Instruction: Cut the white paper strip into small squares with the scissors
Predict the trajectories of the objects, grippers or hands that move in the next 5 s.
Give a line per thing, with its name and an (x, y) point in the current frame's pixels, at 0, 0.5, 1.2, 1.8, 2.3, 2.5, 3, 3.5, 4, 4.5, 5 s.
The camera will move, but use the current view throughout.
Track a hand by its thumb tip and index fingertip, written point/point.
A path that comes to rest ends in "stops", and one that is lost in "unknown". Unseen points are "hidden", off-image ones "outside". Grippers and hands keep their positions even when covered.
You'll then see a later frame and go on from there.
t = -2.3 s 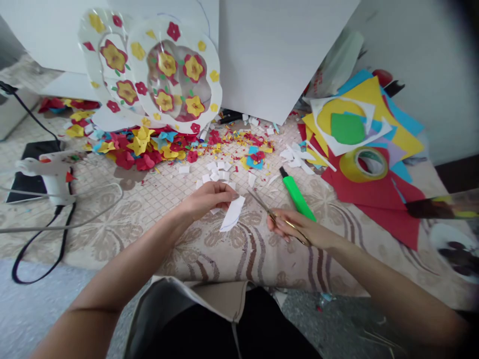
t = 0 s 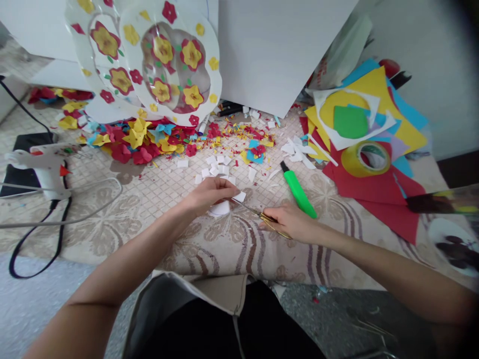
gold-handled scissors: (263, 215) (264, 191) (259, 183) (251, 193) (263, 183) (271, 177) (273, 173) (268, 176) stops
white paper strip: (219, 209) (224, 208) (224, 208) (230, 203) (235, 200) (245, 189) (252, 190) (250, 195) stops
left hand: (240, 192)/(237, 195) (239, 185)/(239, 184) (237, 186)/(237, 182) (240, 201)/(236, 196) (232, 204)/(229, 204) (243, 190)/(242, 187) (252, 189)/(250, 185) (252, 192)/(250, 189) stops
right hand: (254, 224)/(276, 225) (251, 204)/(254, 201) (247, 191)/(250, 192) (240, 210)/(244, 208) (250, 194)/(253, 195) (258, 186)/(259, 186) (259, 182)/(259, 181) (254, 187)/(256, 186) stops

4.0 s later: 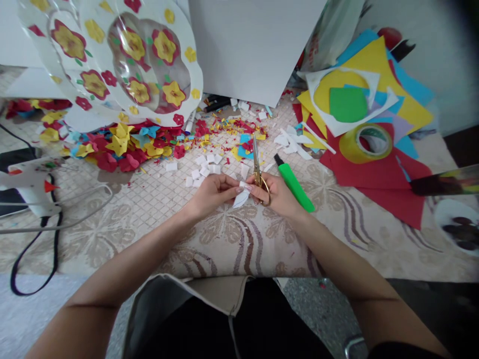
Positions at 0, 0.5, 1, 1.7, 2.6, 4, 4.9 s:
gold-handled scissors: (257, 175) (257, 174) (259, 175) (261, 174) (257, 176) (269, 210) (265, 207)
white paper strip: (242, 196) (242, 198) (241, 197) (241, 198) (240, 199) (233, 200) (232, 200)
right hand: (246, 188)/(246, 187) (246, 189)/(247, 189) (246, 190)/(247, 188) (250, 182)/(249, 188) (245, 189)/(246, 189) (263, 223)/(282, 221) (258, 216)/(279, 215)

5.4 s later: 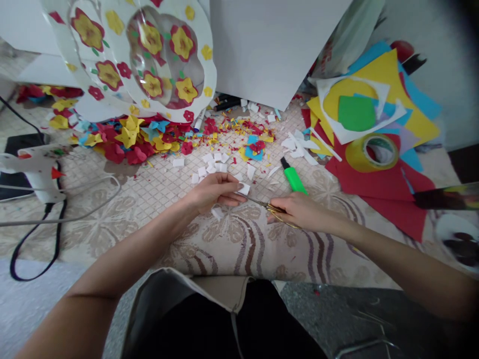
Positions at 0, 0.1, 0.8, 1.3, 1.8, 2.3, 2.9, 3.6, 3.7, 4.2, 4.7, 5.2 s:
gold-handled scissors: (269, 207) (272, 206) (289, 189) (248, 167) (338, 154) (335, 177) (328, 176) stops
green-handled craft knife: (296, 182) (296, 182) (296, 182) (296, 182) (296, 182) (296, 182) (310, 194) (346, 154) (344, 162) stops
white paper strip: (218, 213) (218, 213) (218, 213) (208, 213) (239, 202) hidden hidden hidden hidden hidden hidden hidden
left hand: (244, 187)/(238, 185) (241, 185)/(236, 182) (225, 172)/(226, 161) (207, 218)/(208, 210) (234, 198)/(232, 199) (279, 188)/(273, 170) (312, 143)/(319, 124) (211, 204)/(195, 168) (212, 195)/(201, 166) (176, 175)/(178, 163) (181, 169)/(181, 166) (192, 174)/(195, 159)
right hand: (265, 217)/(281, 218) (268, 217)/(284, 217) (279, 192)/(295, 200) (248, 178)/(254, 174) (333, 162)/(334, 166) (334, 181)/(337, 182) (302, 195)/(305, 176) (339, 174)/(339, 162) (320, 180)/(318, 169) (242, 188)/(236, 180) (222, 173)/(210, 169) (233, 163)/(228, 163)

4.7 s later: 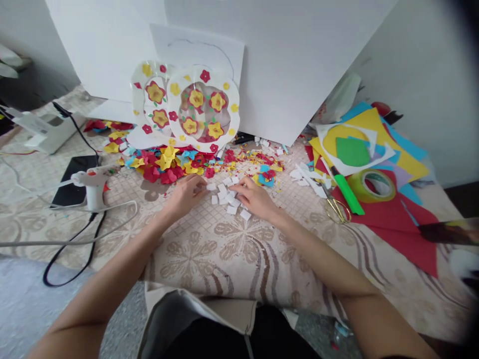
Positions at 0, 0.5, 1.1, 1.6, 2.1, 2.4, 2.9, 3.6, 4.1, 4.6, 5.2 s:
small white paper square: hidden hidden (211, 203) (211, 206) (211, 206) (211, 206) (211, 206) (219, 210) (233, 211) stops
small white paper scrap: hidden hidden hidden hidden hidden hidden (254, 216) (254, 213) (256, 207) (260, 200) (262, 199)
left hand: (207, 190)/(206, 187) (216, 195)/(219, 183) (212, 206)/(213, 198) (211, 195)/(210, 190) (202, 191)/(204, 188) (202, 193)/(205, 189) (202, 195)/(205, 189) (220, 215)/(223, 205) (234, 218)/(237, 208) (232, 205)/(233, 197) (246, 201)/(245, 200)
right hand: (240, 196)/(230, 192) (251, 188)/(247, 188) (261, 209)/(261, 205) (261, 212)/(257, 212) (261, 212)/(258, 214) (281, 184)/(273, 179) (254, 217)/(251, 215) (256, 214)/(250, 210) (253, 213)/(250, 203) (261, 204)/(259, 202) (264, 201)/(263, 200)

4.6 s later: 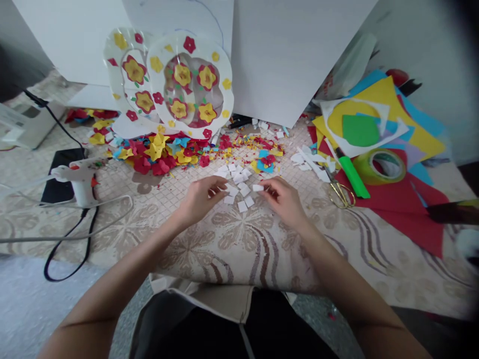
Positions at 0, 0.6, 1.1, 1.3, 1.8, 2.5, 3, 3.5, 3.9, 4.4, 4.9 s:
small white paper scrap: (257, 187) (261, 187) (251, 191) (251, 190) (300, 163) hidden hidden hidden hidden hidden hidden
left hand: (228, 194)/(229, 186) (243, 189)/(242, 188) (250, 189)/(248, 187) (247, 187)/(248, 186) (237, 179)/(235, 175) (223, 178)/(223, 177) (217, 179)/(218, 179) (214, 175)/(217, 174) (211, 173)/(222, 169) (213, 176)/(224, 171) (215, 179)/(230, 171)
right hand: (259, 192)/(257, 190) (263, 189)/(261, 187) (255, 194)/(249, 189) (255, 193)/(250, 189) (299, 168)/(298, 160) (253, 201)/(253, 197) (250, 200)/(245, 194) (246, 205)/(240, 199) (254, 179)/(244, 173) (246, 170)/(234, 165) (253, 172)/(243, 169)

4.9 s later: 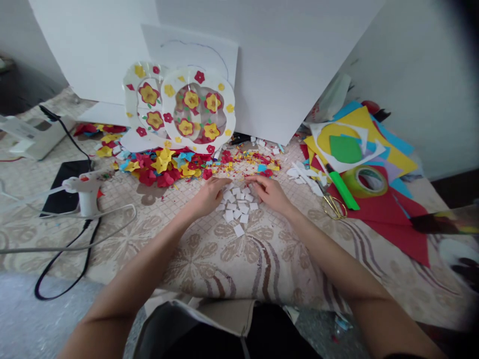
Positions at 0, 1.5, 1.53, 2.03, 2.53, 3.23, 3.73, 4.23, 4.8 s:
left hand: (218, 191)/(232, 183) (221, 228)/(224, 217) (221, 229)/(224, 218) (231, 240)/(237, 235) (239, 255)/(245, 249) (253, 223)/(260, 204) (304, 189)/(307, 176) (267, 250)/(272, 225) (63, 242)/(53, 220)
right hand: (254, 185)/(244, 182) (262, 225)/(261, 226) (263, 235)/(262, 233) (270, 250)/(262, 249) (273, 241)/(264, 233) (307, 195)/(296, 171) (315, 184)/(283, 169) (289, 197)/(289, 185) (282, 201)/(276, 203)

